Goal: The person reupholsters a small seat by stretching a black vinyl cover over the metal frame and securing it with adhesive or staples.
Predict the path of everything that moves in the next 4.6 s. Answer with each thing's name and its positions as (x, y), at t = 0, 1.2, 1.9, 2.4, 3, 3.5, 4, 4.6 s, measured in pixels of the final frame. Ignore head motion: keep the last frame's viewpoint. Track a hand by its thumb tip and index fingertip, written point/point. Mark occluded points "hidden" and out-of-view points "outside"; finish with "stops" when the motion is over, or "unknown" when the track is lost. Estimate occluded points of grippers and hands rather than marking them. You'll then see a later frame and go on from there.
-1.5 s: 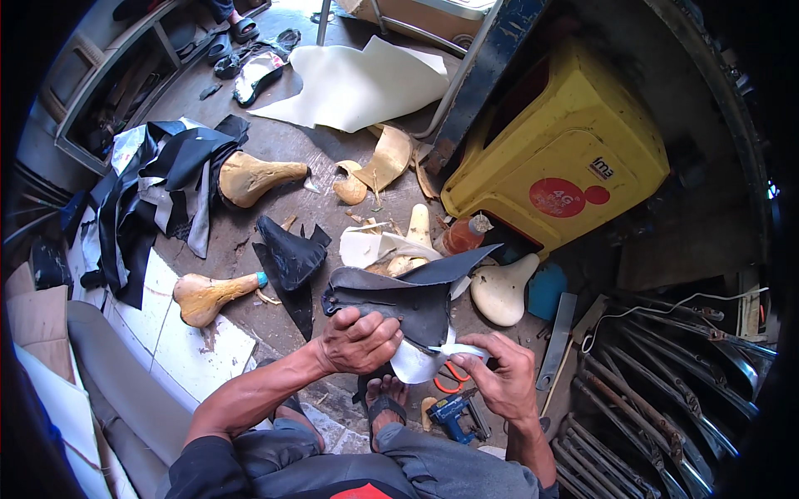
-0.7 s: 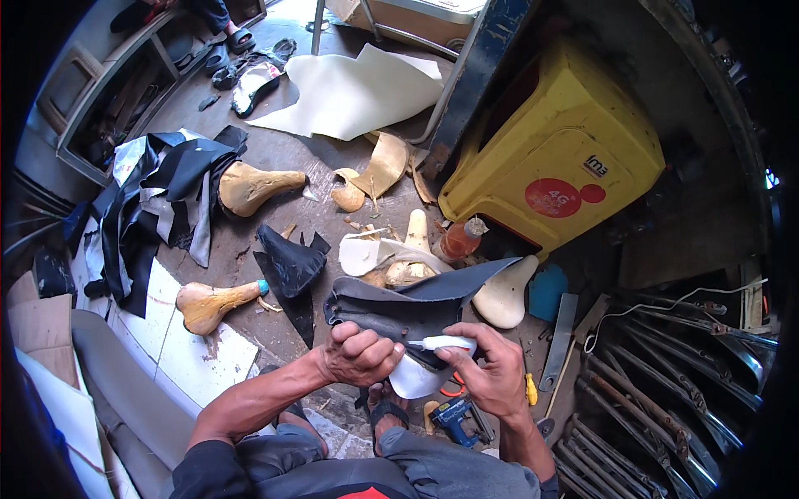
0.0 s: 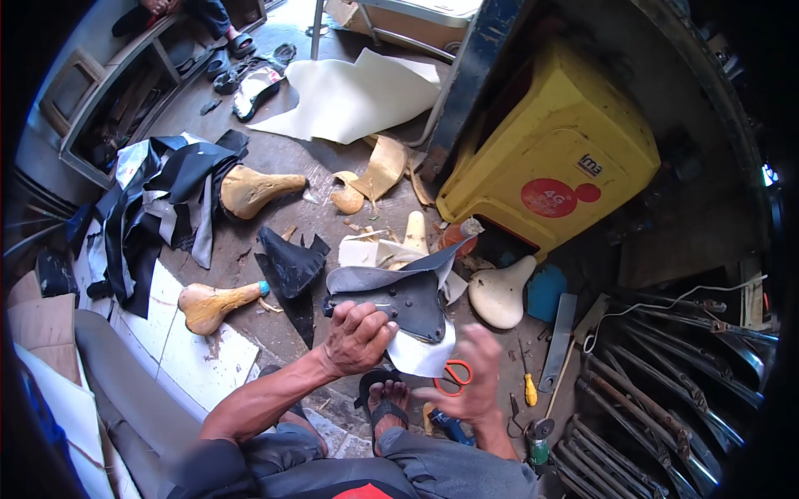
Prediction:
bicycle saddle with black vinyl cover: (395, 306) (379, 364) (374, 362) (373, 358) (404, 345) (405, 346) (418, 343) (418, 333)
left hand: (389, 333)/(386, 331) (382, 387)/(375, 376) (378, 391)/(383, 375) (386, 391)/(389, 379) (395, 337)/(390, 335) (401, 332)/(395, 334) (420, 347)/(405, 342) (401, 333)/(395, 320)
right hand: (439, 364)/(465, 338) (405, 385)/(407, 378) (393, 380)/(404, 377) (395, 376)/(403, 376) (424, 346)/(426, 323) (426, 332)/(426, 324) (434, 326)/(430, 325) (447, 313)/(442, 315)

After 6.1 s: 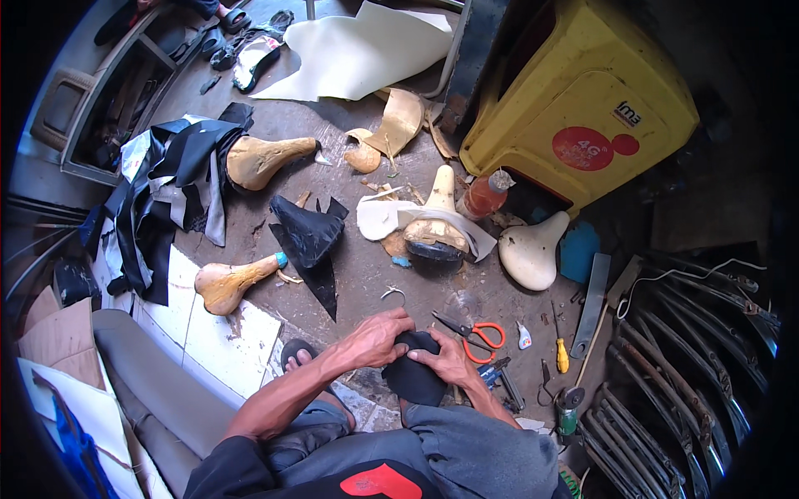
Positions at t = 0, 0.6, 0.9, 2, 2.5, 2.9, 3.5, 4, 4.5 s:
bicycle saddle with black vinyl cover: (415, 366) (413, 305) (305, 340) (295, 365) (281, 361) (277, 381) (288, 371) (304, 387) (313, 393)
left hand: (404, 349)/(408, 330) (370, 269)/(368, 240) (259, 310)/(258, 280) (256, 356)/(244, 348) (261, 376)/(248, 362) (256, 404)/(243, 373) (263, 388)/(268, 368) (253, 402)/(257, 389) (276, 411)/(272, 398)
right hand: (410, 356)/(415, 338) (404, 278)/(396, 270) (293, 346)/(290, 303) (308, 347)/(305, 335) (289, 374)/(290, 359) (303, 405)/(282, 389) (295, 393)/(279, 374) (352, 424)/(345, 399) (522, 338)/(541, 329)

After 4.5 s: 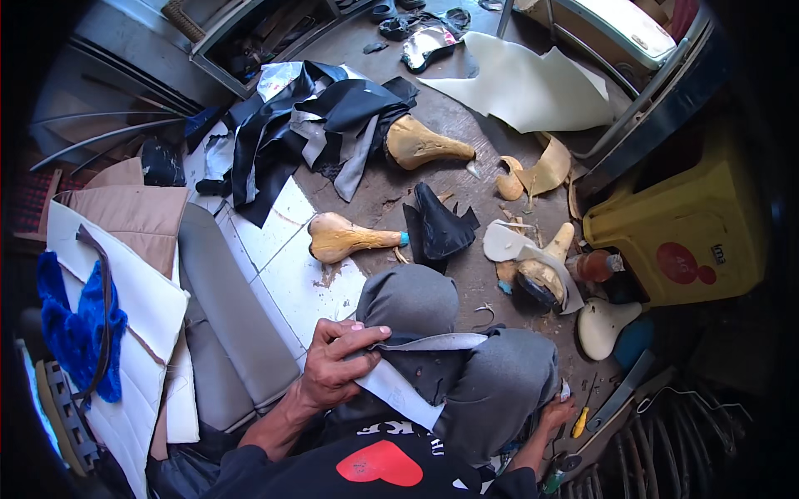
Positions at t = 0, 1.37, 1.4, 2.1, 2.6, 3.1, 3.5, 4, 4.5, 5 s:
bicycle saddle with black vinyl cover: (415, 368) (429, 365) (429, 365) (432, 370) (432, 369) (438, 373) (434, 366) (430, 359) (434, 344) (440, 345)
small white glue bottle: (564, 390) (432, 375) (432, 375) (449, 393) (483, 424) hidden hidden hidden hidden hidden
left hand: (369, 371)/(376, 360) (394, 358)/(393, 358) (395, 359)/(393, 359) (390, 362)/(390, 357) (390, 365)/(389, 356) (399, 369)/(393, 359) (389, 365)/(386, 362) (394, 368)/(388, 368) (398, 346)/(395, 343) (402, 344)/(391, 336)
right hand: (556, 394)/(573, 394) (426, 382)/(438, 374) (426, 382)/(439, 373) (444, 400)/(456, 393) (487, 432)/(499, 422) (571, 419)/(574, 419) (433, 415)/(461, 401) (432, 388)/(438, 378) (438, 358)/(464, 341) (438, 363)/(438, 358)

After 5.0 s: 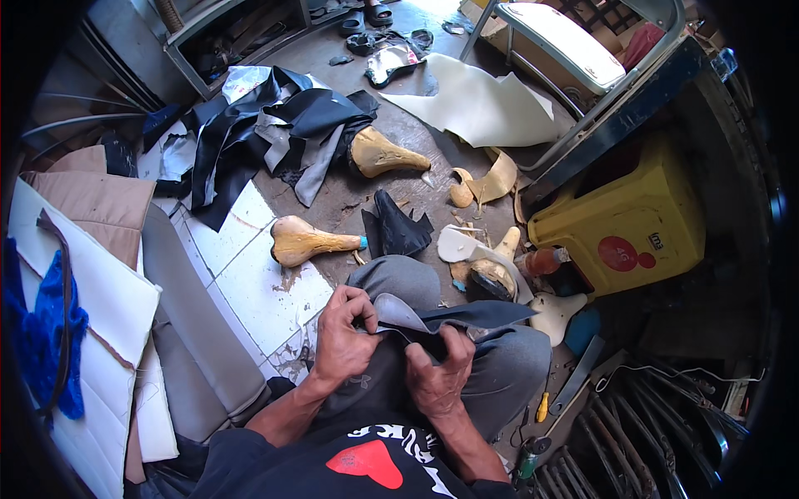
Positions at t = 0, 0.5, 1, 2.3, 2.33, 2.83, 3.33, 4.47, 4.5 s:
bicycle saddle with black vinyl cover: (416, 331) (431, 331) (436, 327) (468, 277) (467, 278) (464, 281) (471, 280) (478, 294) (480, 294)
left hand: (378, 334)/(369, 326) (388, 337)/(382, 327) (390, 337)/(384, 325) (457, 299)/(453, 289) (458, 301)/(454, 291) (456, 299)/(455, 292) (450, 292)/(446, 284) (482, 322)/(483, 301) (482, 324)/(483, 303)
right hand: (414, 349)/(418, 340) (418, 369)/(422, 365) (424, 364)/(431, 370) (476, 305)/(479, 292) (476, 305)/(480, 293) (480, 313)/(488, 296) (489, 325)/(537, 263) (521, 287)/(506, 288) (520, 287)/(503, 288)

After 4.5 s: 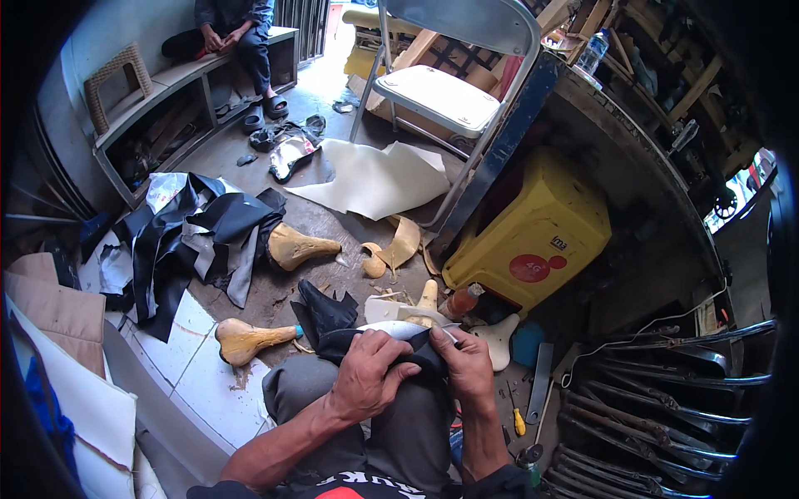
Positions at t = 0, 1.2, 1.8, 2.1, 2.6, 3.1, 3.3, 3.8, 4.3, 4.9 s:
bicycle saddle with black vinyl cover: (402, 346) (408, 365) (410, 364) (404, 369) (404, 369) (407, 366) (409, 365) (405, 360) (407, 364) (408, 367)
small white glue bottle: hidden (475, 428) (492, 408) (453, 423) (452, 420) (467, 411) (475, 402) (496, 391) hidden hidden
left hand: (412, 369)/(406, 352) (403, 424)/(414, 417) (406, 424)/(416, 417) (403, 429)/(415, 419) (405, 429)/(416, 420) (403, 427)/(416, 420) (403, 427)/(416, 420) (404, 425)/(414, 419) (399, 430)/(414, 421) (408, 428)/(426, 396)
right hand: (434, 329)/(422, 335) (471, 429)/(479, 429) (484, 413)/(487, 403) (447, 426)/(456, 414) (447, 425)/(454, 413) (463, 416)/(470, 406) (470, 405)/(476, 397) (488, 395)/(490, 388) (474, 402)/(490, 387) (445, 439)/(443, 430)

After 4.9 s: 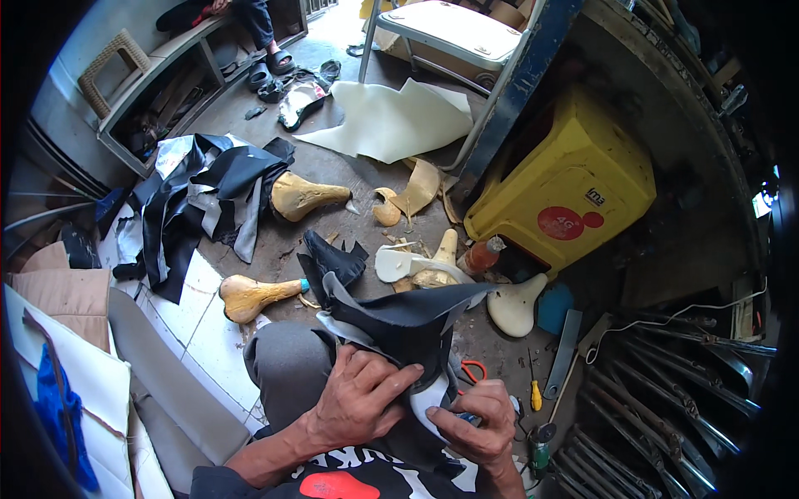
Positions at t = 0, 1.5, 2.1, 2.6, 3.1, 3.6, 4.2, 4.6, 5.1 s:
bicycle saddle with black vinyl cover: (402, 337) (415, 334) (413, 327) (415, 325) (415, 324) (415, 320) stops
left hand: (398, 407)/(417, 374) (409, 400)/(433, 369) (415, 386)/(422, 368) (422, 379)/(422, 369) (420, 378)/(420, 370) (420, 374)/(421, 365) (410, 391)/(435, 368) (406, 391)/(432, 368) (412, 390)/(439, 367)
right hand: (437, 425)/(431, 418) (435, 384)/(439, 374) (429, 378)/(444, 381) (444, 376)/(446, 378) (446, 366)/(444, 368) (439, 366)/(444, 369) (451, 361)/(446, 368) (449, 352)/(446, 360) (450, 349)/(456, 362)

